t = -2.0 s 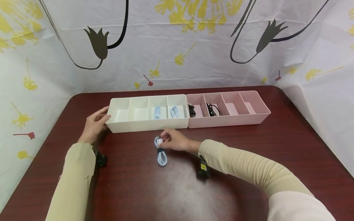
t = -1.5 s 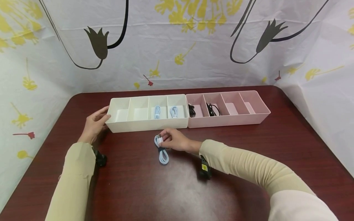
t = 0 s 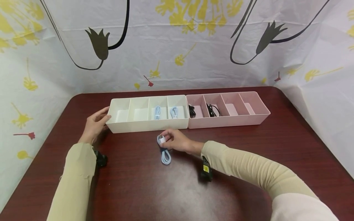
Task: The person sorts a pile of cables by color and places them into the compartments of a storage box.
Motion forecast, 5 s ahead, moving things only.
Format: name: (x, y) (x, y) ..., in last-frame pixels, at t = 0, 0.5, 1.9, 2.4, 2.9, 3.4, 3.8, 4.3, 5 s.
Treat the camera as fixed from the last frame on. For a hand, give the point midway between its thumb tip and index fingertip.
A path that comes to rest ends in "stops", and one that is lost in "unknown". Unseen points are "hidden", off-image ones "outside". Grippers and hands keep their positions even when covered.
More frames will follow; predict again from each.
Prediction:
light blue coiled cable with black strap: (164, 149) (167, 151) (166, 151) (164, 148) (162, 144) (158, 136) (155, 124) (151, 115) (144, 103)
right hand: (164, 141) (166, 143) (165, 143) (163, 139) (159, 136) (156, 127) (153, 116) (149, 107) (144, 95)

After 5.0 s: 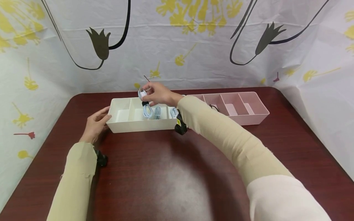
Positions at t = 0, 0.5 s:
light blue coiled cable with black strap: (145, 103) (140, 96)
right hand: (144, 94) (140, 88)

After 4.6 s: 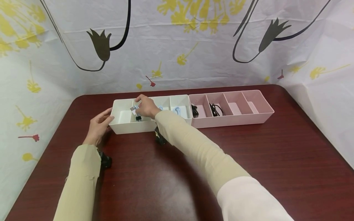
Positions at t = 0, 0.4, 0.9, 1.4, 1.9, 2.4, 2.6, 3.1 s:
right hand: (139, 107) (139, 105) (141, 104) (142, 103) (147, 104) (166, 105) (176, 102) (199, 98)

